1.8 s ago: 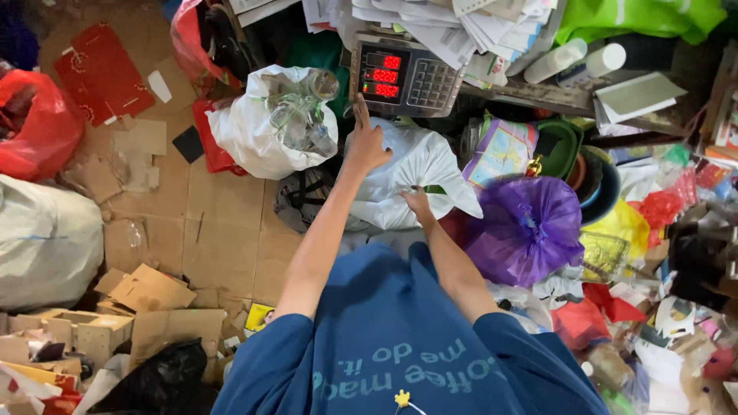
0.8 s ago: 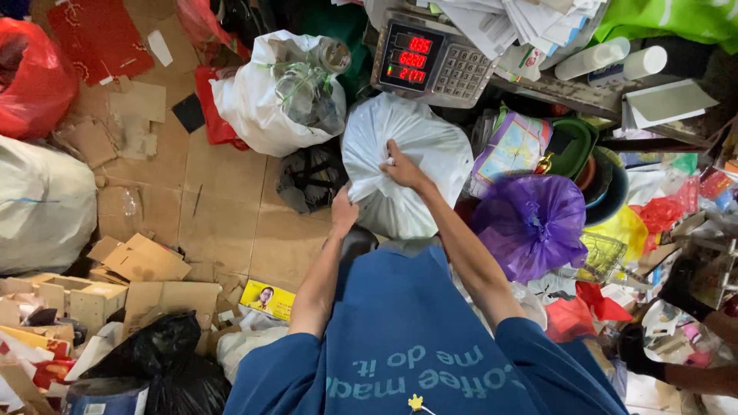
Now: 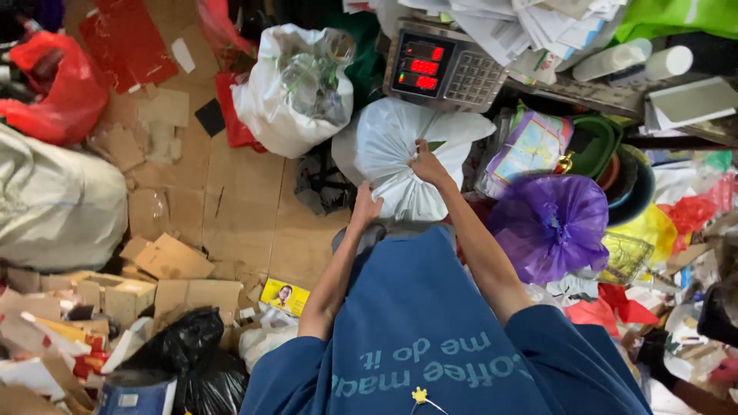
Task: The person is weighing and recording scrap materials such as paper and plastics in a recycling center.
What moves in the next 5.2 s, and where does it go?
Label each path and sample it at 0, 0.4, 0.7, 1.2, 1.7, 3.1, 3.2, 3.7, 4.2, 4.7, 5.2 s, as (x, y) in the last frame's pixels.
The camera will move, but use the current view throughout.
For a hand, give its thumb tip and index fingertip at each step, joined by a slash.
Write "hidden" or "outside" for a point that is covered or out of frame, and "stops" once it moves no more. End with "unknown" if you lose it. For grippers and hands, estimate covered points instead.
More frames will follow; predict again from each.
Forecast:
tied white plastic bag: (406, 158) (412, 160) (413, 155) (413, 156) (419, 165) (389, 163) (396, 165) (404, 152) (401, 155) (404, 161) (415, 163)
left hand: (381, 196)/(374, 183) (384, 193)/(376, 178) (371, 205)/(363, 193) (361, 214)/(353, 205) (368, 205)/(362, 193) (348, 208)/(312, 194) (357, 210)/(325, 192) (372, 192)/(346, 168) (375, 197)/(347, 173) (420, 186)/(410, 153) (463, 216)/(471, 182)
right hand: (407, 159)/(416, 139) (418, 166)/(427, 142) (423, 169)/(434, 145) (444, 202)/(456, 181) (454, 191)/(473, 176) (383, 217)/(383, 204) (391, 209)/(386, 199) (396, 179)/(392, 174) (391, 180)/(386, 170) (428, 200)/(443, 177) (472, 232)/(498, 222)

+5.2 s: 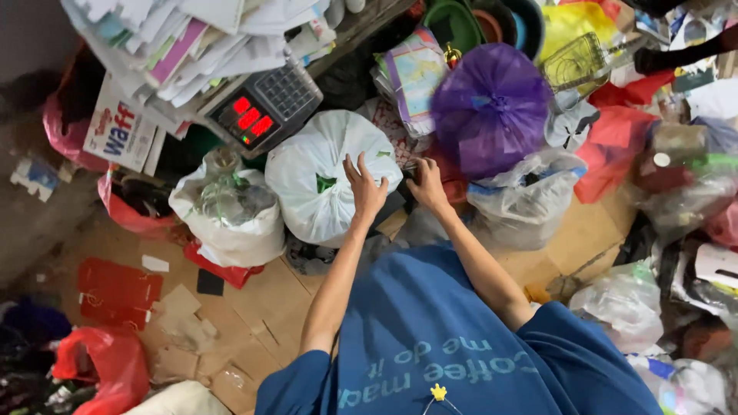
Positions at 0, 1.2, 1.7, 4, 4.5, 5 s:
small lined notebook: hidden outside (415, 64) (320, 188) (339, 189) (407, 153)
blue pencil: hidden hidden hidden (309, 210) (324, 193) (371, 125)
left hand: (385, 177)/(360, 151) (401, 128)/(369, 113) (396, 116)/(375, 112) (359, 199)/(343, 186) (349, 200)/(349, 186) (399, 184)/(413, 168)
right hand: (407, 178)/(414, 154) outside (426, 93)/(427, 81) (329, 216)/(311, 203) (338, 195)/(321, 186) (373, 148)/(377, 116)

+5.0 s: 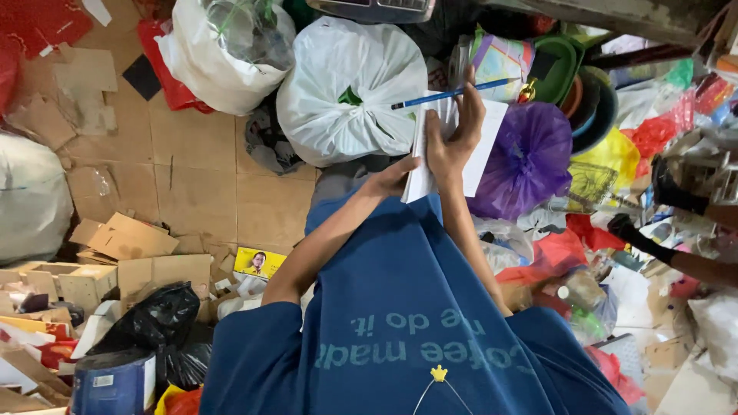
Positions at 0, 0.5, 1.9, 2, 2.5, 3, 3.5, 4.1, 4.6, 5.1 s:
small lined notebook: (455, 145) (452, 144) (367, 152) (362, 150) (353, 149) (341, 147) (336, 145) (342, 136) (360, 136) (363, 132)
blue pencil: (455, 92) (469, 122) (377, 187) (378, 189) (370, 203) (351, 206) (341, 191) (360, 197) (372, 203) (384, 213)
left hand: (414, 161)/(435, 158) (404, 161)/(421, 154) (311, 154)/(351, 145) (308, 150)/(351, 147) (304, 154)/(341, 143) (294, 154)/(328, 141) (296, 158)/(327, 143) (297, 150)/(330, 137) (309, 146)/(347, 134) (312, 148)/(350, 146)
right hand: (436, 114)/(469, 90) (453, 121)/(463, 115) (345, 164)/(352, 161) (337, 165)/(352, 167) (320, 172)/(331, 178) (306, 170)/(317, 175) (296, 163)/(305, 161) (312, 166)/(322, 166) (317, 175)/(327, 174) (331, 177)/(345, 185)

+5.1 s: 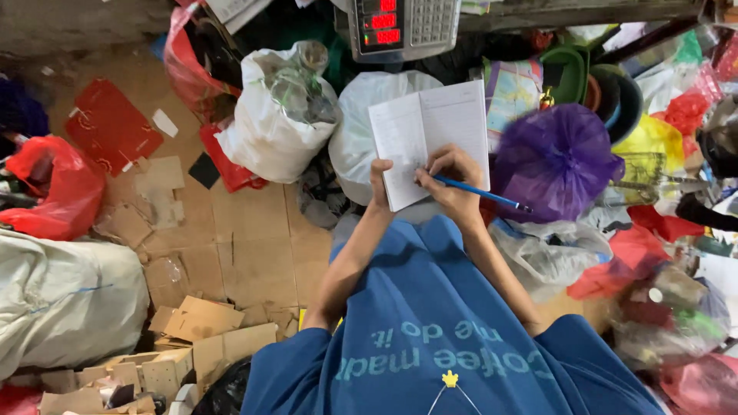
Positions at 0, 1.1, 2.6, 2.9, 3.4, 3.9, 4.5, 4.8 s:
small lined notebook: (429, 141) (482, 182) (439, 144) (446, 149) (422, 150) (432, 139) (424, 143) (422, 144)
blue pencil: (475, 191) (501, 212) (475, 192) (479, 199) (462, 186) (466, 188) (464, 192) (464, 194)
left hand: (386, 165)/(417, 158) (433, 183)/(439, 204) (401, 167)/(416, 170) (403, 168)/(422, 171) (384, 174)/(410, 172) (389, 163)/(409, 170) (381, 166)/(406, 172) (376, 167)/(402, 177)
right hand: (418, 173)/(434, 175) (451, 186)/(464, 195) (426, 157)/(440, 167) (435, 158)/(447, 167) (418, 160)/(431, 168) (419, 158)/(431, 165) (417, 160)/(429, 168) (415, 163)/(429, 171)

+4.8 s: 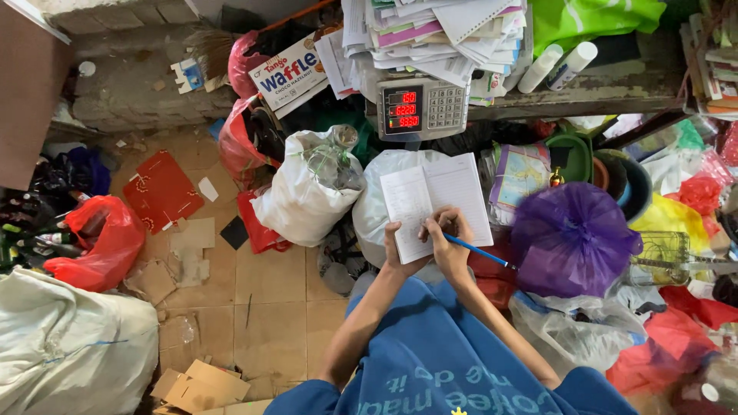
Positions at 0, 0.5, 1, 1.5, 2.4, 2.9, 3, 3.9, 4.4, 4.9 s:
small lined notebook: (436, 205) (438, 196) (465, 230) (535, 243) (562, 236) (554, 233) (549, 231) (530, 223) (527, 224) (535, 228)
blue pencil: (474, 249) (489, 262) (501, 281) (556, 276) (598, 277) (588, 279) (585, 276) (565, 267) (563, 272) (567, 277)
left hand: (394, 224)/(417, 234) (395, 216)/(430, 218) (422, 244)/(449, 243) (475, 251)/(493, 265) (506, 237)/(535, 238) (498, 239)/(527, 235) (494, 238)/(522, 232) (477, 239)/(506, 231) (473, 241)/(504, 232) (478, 244)/(509, 237)
right hand: (429, 219)/(442, 227) (439, 226)/(453, 233) (451, 252)/(465, 258) (495, 247)/(510, 253) (529, 249)/(552, 258) (516, 251)/(539, 259) (511, 251)/(534, 258) (493, 249)/(516, 255) stops

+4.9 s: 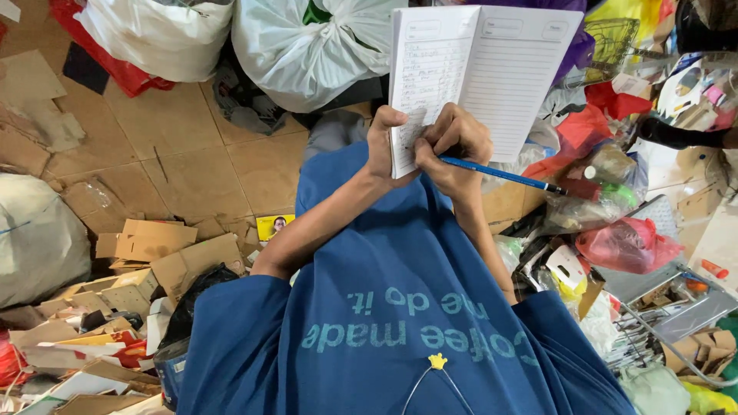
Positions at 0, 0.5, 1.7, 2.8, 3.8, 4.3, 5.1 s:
small lined notebook: (475, 86) (469, 94) (459, 85) (444, 83) (453, 88) (441, 80) (432, 69)
blue pencil: (498, 174) (491, 182) (495, 176) (481, 183) (491, 170) (482, 166) (470, 163)
left hand: (399, 115)/(440, 98) (388, 125)/(428, 105) (378, 120)/(424, 94) (362, 123)/(407, 94) (378, 119)/(420, 97) (363, 117)/(411, 86) (357, 112)/(403, 81)
right hand: (418, 139)/(443, 152) (407, 150)/(432, 162) (413, 136)/(437, 154) (393, 149)/(416, 157) (408, 146)/(430, 150) (396, 144)/(418, 149) (389, 140)/(412, 143)

